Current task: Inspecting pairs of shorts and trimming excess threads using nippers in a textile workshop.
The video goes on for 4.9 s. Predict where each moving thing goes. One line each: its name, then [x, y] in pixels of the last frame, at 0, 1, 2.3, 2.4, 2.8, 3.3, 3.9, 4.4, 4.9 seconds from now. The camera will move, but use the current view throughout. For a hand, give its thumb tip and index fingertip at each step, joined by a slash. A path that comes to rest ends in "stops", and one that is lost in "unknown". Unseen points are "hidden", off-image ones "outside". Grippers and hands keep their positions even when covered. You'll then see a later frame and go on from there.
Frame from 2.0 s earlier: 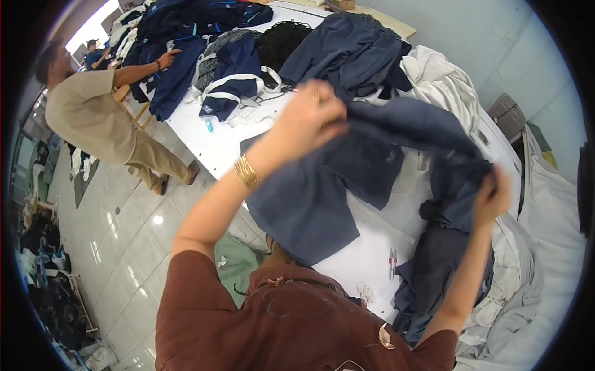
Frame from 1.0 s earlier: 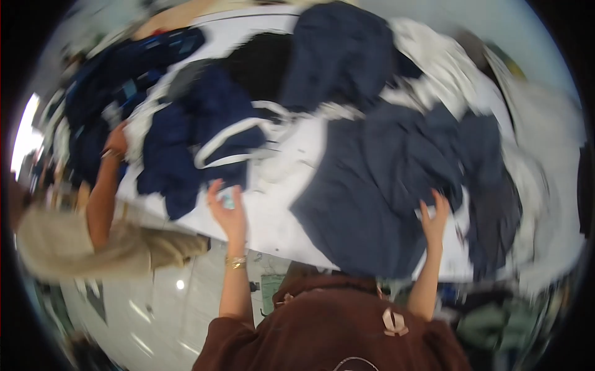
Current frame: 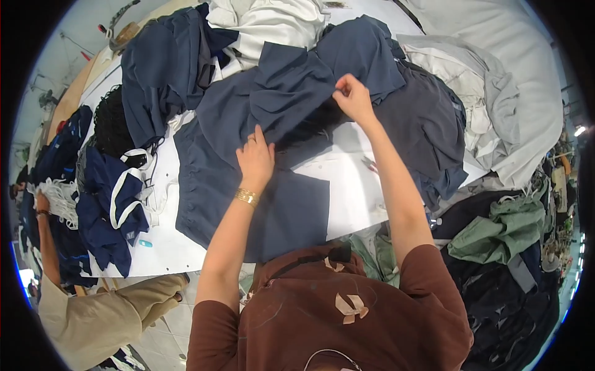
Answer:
slate blue shorts: [270, 100] outside [221, 105] [223, 111] [267, 152] [269, 170] [271, 163] [271, 158] [271, 159]
left hand: [270, 145]/[258, 128] outside [122, 122]/[104, 87] [129, 137]/[109, 96] [238, 221]/[220, 185] [271, 232]/[251, 205] [257, 203]/[247, 202] [299, 176]/[294, 168] [295, 162]/[294, 169]

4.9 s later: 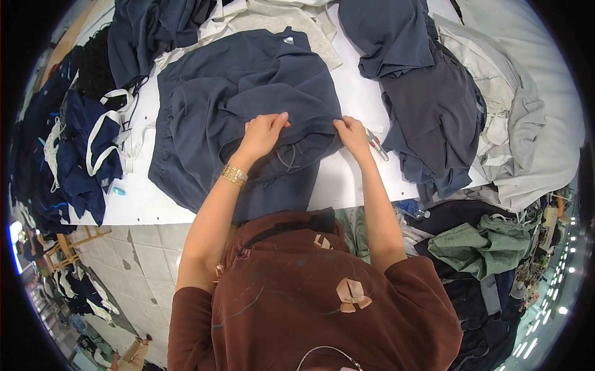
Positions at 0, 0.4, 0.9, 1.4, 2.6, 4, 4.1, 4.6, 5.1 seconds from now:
slate blue shorts: [260, 109] [260, 109] [260, 108] [254, 109] [256, 108] [255, 106] [256, 107] [257, 107] [254, 120]
red-handled thread nippers: [377, 145] [377, 145] [373, 141] [330, 127] [302, 131] [301, 119] [303, 115] [302, 121] [373, 131]
left hand: [287, 118]/[284, 125] [286, 125]/[283, 127] [281, 119]/[278, 127] [279, 118]/[274, 133] [284, 121]/[280, 132] [281, 117]/[283, 128] [281, 119]/[284, 129] [284, 118]/[282, 130] [247, 116]/[248, 112]
right hand: [335, 121]/[338, 126] [335, 122]/[339, 127] [367, 148]/[380, 141] [324, 131]/[330, 126] [297, 139]/[312, 130] [294, 122]/[298, 118] [296, 120]/[301, 119] [298, 124]/[302, 122] [366, 137]/[378, 124]

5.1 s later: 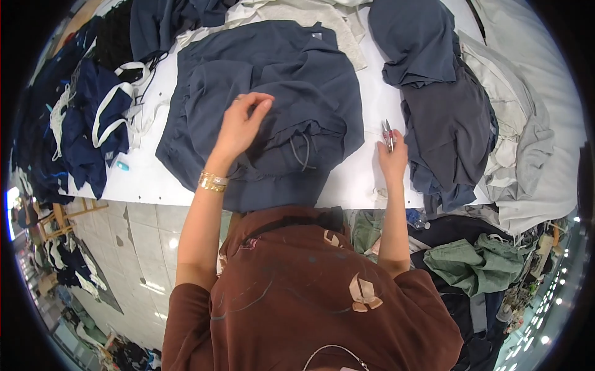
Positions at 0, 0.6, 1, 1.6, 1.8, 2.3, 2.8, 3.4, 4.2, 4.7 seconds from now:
slate blue shorts: [274, 109] [272, 114] [248, 32] [279, 59] [256, 81] [231, 120] [252, 115] [244, 105] stops
slate blue shorts: [414, 42] [414, 42] [414, 42] [414, 42] [414, 42] [414, 42] [414, 42] [414, 42] [382, 61] [393, 57]
red-handled thread nippers: [389, 137] [400, 141] stops
left hand: [269, 105]/[269, 101] [231, 163]/[236, 153] unknown
right hand: [380, 142]/[393, 131] [365, 141]/[349, 130] outside unknown

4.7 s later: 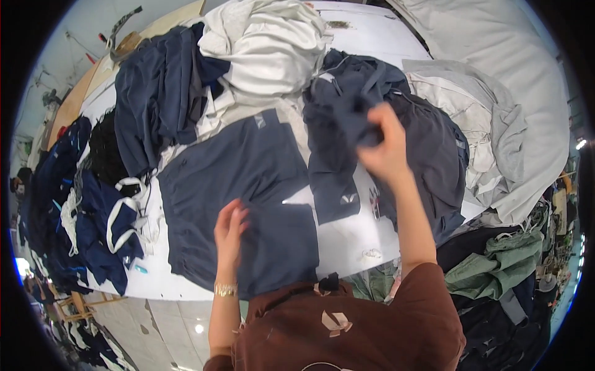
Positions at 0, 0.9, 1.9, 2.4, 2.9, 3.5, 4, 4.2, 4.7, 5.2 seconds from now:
slate blue shorts: [339, 139] [329, 201] [333, 198] [328, 194] [318, 197] [312, 123] [336, 123] [382, 145] [218, 209] [224, 200]
left hand: [237, 211]/[235, 200] [304, 212]/[303, 200] [301, 211]/[309, 178] [291, 211]/[297, 172] [328, 267]/[316, 254] [221, 162]/[192, 164] [196, 203]/[179, 190] [282, 301]/[254, 297] [184, 268]/[171, 265] [176, 264]/[163, 262]
right hand: [363, 141]/[368, 119] [293, 172]/[298, 163] [305, 212]/[301, 216] [313, 225]/[314, 214] [302, 180]/[304, 164] [433, 2]/outside outside outside [163, 157]/[166, 148] [275, 243]/[279, 222]

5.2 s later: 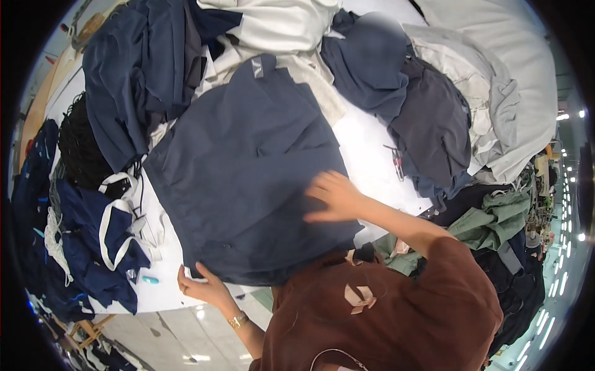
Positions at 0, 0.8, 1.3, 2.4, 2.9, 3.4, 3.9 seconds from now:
slate blue shorts: [256, 181] [304, 230] stops
slate blue shorts: [367, 67] [367, 67] [396, 27] [347, 149] [337, 158] [337, 171] [335, 177]
left hand: [196, 265]/[179, 267] [196, 257]/[174, 251] [206, 222]/[179, 216] [322, 142]/[326, 129] [302, 174]/[288, 161] [285, 157]/[269, 160] [265, 152]/[266, 161]
right hand: [311, 218]/[312, 195] [352, 87]/[361, 66] [430, 14]/[423, 2] [375, 136]/[363, 120] [378, 151]/[378, 129] [324, 153]/[326, 146] [356, 167]/[339, 169]

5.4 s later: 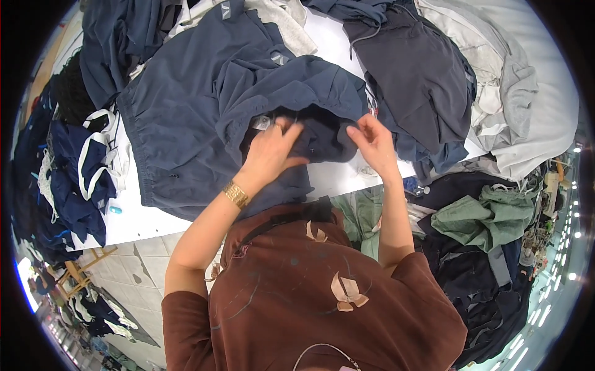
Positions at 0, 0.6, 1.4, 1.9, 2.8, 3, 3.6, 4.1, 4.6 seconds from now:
slate blue shorts: [293, 107] [286, 118] outside outside [282, 48] [213, 124] [222, 124] stops
left hand: [302, 149]/[294, 128] [303, 197]/[299, 186] [320, 80]/[294, 31] unknown
right hand: [348, 131]/[360, 133] [339, 138]/[334, 116] unknown

